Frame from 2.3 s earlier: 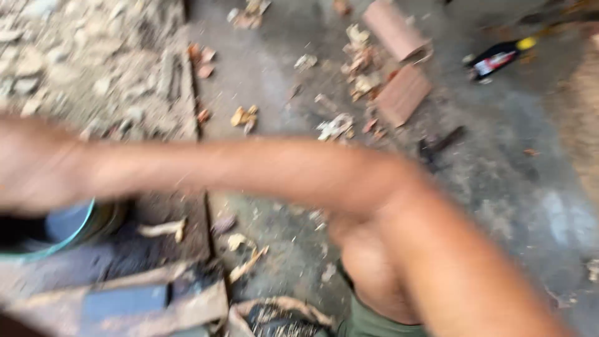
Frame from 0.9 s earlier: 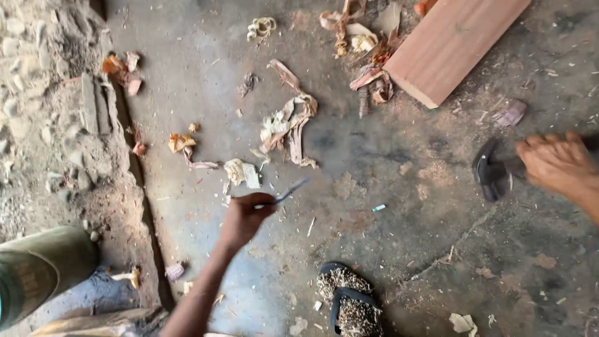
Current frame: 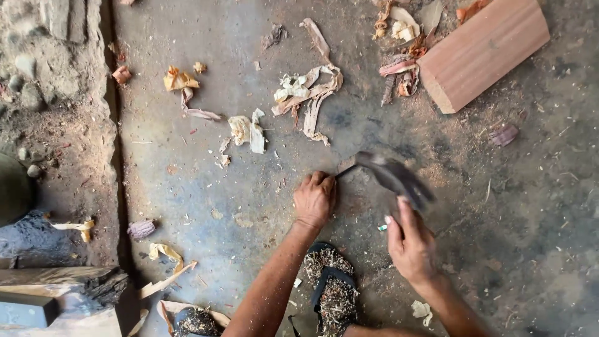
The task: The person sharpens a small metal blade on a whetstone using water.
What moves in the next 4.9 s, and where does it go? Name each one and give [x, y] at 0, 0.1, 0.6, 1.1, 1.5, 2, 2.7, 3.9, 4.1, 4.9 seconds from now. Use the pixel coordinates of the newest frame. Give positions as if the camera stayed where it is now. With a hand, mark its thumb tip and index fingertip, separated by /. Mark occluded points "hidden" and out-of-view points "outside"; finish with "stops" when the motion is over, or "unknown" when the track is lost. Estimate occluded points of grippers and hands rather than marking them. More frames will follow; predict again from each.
claw hammer with a dark wooden handle: [397, 198] [413, 212] [416, 209] [401, 203] [402, 224] [399, 232] stops
small narrow metal blade: [343, 173] [346, 171] [345, 170] [345, 173] [345, 171] [350, 181] [357, 175] [355, 178] stops
left hand: [334, 183]/[332, 178] [334, 183]/[332, 179] [332, 185]/[331, 183] [333, 186]/[331, 185] [334, 187]/[331, 187] [345, 189]/[347, 190] [350, 180]/[354, 180] [349, 184]/[354, 185] [349, 183]/[354, 184] [344, 191]/[351, 193]
right hand: [389, 220]/[401, 202] [393, 222]/[408, 211] [390, 220]/[412, 205] [385, 216]/[394, 203] [393, 235]/[412, 210] [389, 242]/[411, 217] stops

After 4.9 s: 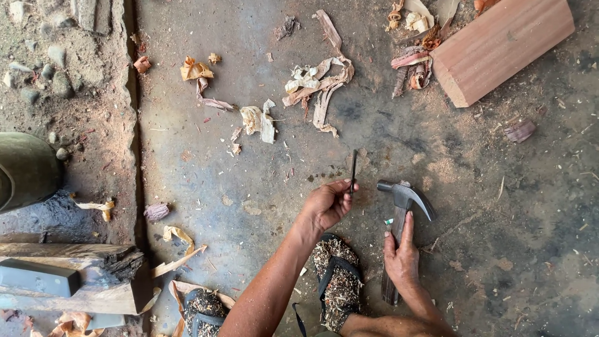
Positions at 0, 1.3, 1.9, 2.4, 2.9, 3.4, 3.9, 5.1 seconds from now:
claw hammer with a dark wooden handle: [398, 225] [403, 203] [409, 219] [411, 218] [410, 217] [409, 218] [413, 216] [397, 196]
small narrow metal blade: [354, 171] [352, 167] [361, 164] [363, 161] [362, 160] [362, 161] [363, 164] [351, 168]
left hand: [346, 181]/[353, 183] [339, 179]/[340, 177] [354, 166]/[354, 170] [356, 163]/[358, 164] [356, 161]/[357, 162] [355, 162]/[357, 163] [354, 173]/[358, 173] [342, 187]/[339, 184]
right hand: [388, 235]/[412, 213] [391, 216]/[411, 194] [397, 226]/[424, 207] [399, 226]/[426, 207] [398, 225]/[425, 207] [398, 225]/[425, 206] [401, 224]/[428, 206] [385, 208]/[396, 190]

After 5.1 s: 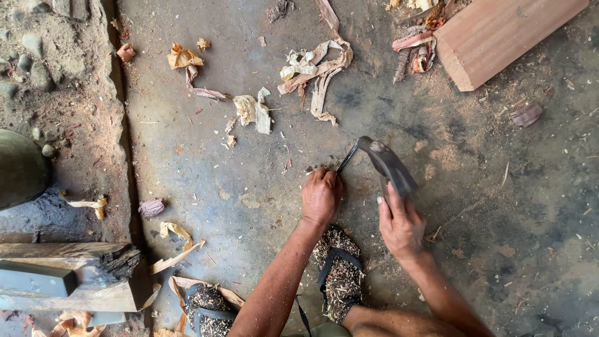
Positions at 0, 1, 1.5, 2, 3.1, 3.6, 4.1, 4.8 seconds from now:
claw hammer with a dark wooden handle: [391, 187] [399, 206] [398, 205] [400, 205] [395, 201] [399, 194] [401, 191] [407, 210]
small narrow metal blade: [345, 161] [350, 162] [352, 154] [354, 154] [353, 161] [351, 159] [352, 159] [366, 168]
left hand: [337, 180]/[333, 177] [345, 175]/[346, 177] [346, 160]/[356, 160] [347, 157]/[359, 157] [341, 178]/[341, 173] [343, 173]/[339, 170] [341, 175]/[339, 173] [361, 172]/[364, 174]
right hand: [380, 200]/[390, 181] [390, 213]/[414, 192] [389, 211]/[413, 191] [390, 211]/[414, 190] [383, 214]/[401, 194] [387, 206]/[401, 188] [389, 202]/[403, 180] [397, 216]/[420, 195]

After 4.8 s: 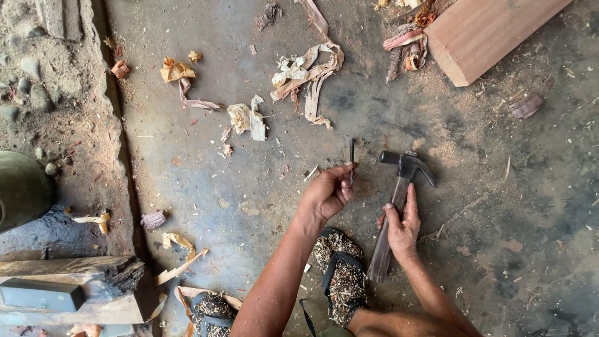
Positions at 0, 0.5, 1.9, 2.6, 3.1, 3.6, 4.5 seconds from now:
claw hammer with a dark wooden handle: [398, 200] [399, 200] [393, 204] [396, 204] [396, 204] [396, 206] [514, 161]
small narrow metal blade: [352, 161] [353, 154] [338, 156] [336, 153] [337, 156] [334, 164] [290, 136]
left hand: [347, 165]/[351, 168] [346, 156]/[359, 154] [333, 160]/[340, 158] [330, 156]/[340, 155] [331, 161]/[343, 157] [327, 171]/[339, 166] [298, 173]/[309, 168]
right hand: [388, 207]/[410, 184] [390, 206]/[412, 184] [386, 210]/[409, 188] [389, 210]/[413, 187] [389, 209]/[413, 187] [389, 212]/[412, 188] [306, 148]/[287, 153]

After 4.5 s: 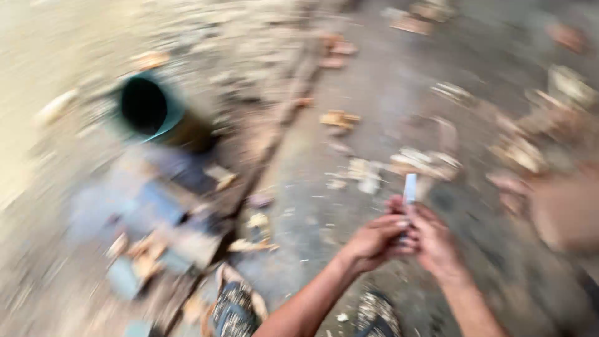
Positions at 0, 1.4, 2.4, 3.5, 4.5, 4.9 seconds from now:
small narrow metal blade: [409, 197] [150, 235] [152, 236] [163, 231] [142, 225] [141, 223]
left hand: [403, 223]/[412, 224] [175, 292]/[169, 271] [200, 275]/[189, 257] [193, 276]/[185, 251] stops
right hand: [417, 210]/[400, 206] [166, 235]/[152, 234] [167, 235]/[148, 237] [178, 231]/[161, 230] [161, 227]/[146, 226] [163, 225]/[145, 226]

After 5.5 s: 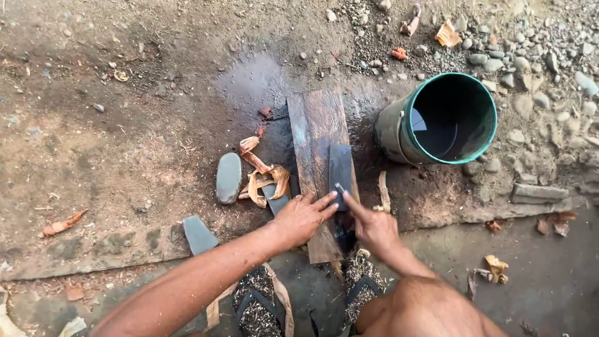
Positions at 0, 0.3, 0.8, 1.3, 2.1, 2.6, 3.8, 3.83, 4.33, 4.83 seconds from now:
small narrow metal blade: [343, 192] [337, 140] [358, 170] [345, 164] [359, 177] [359, 169] [371, 167] [368, 168] [353, 172] [354, 173]
left hand: [310, 222]/[335, 202] [313, 223]/[334, 204] [345, 163]/[348, 156] [320, 142]/[324, 147] [344, 156]/[351, 162] [339, 148]/[355, 156] [336, 158]/[333, 164] [333, 172]/[330, 173] [335, 221]/[340, 216] [327, 226]/[339, 207]
right hand: [355, 202]/[344, 181] [348, 153]/[340, 139] [369, 188]/[353, 176] [430, 134]/[429, 131] [380, 134]/[372, 146] [372, 190]/[367, 170] [376, 176]/[367, 163] [373, 177]/[366, 165] [350, 182]/[354, 170] [351, 180]/[352, 172]

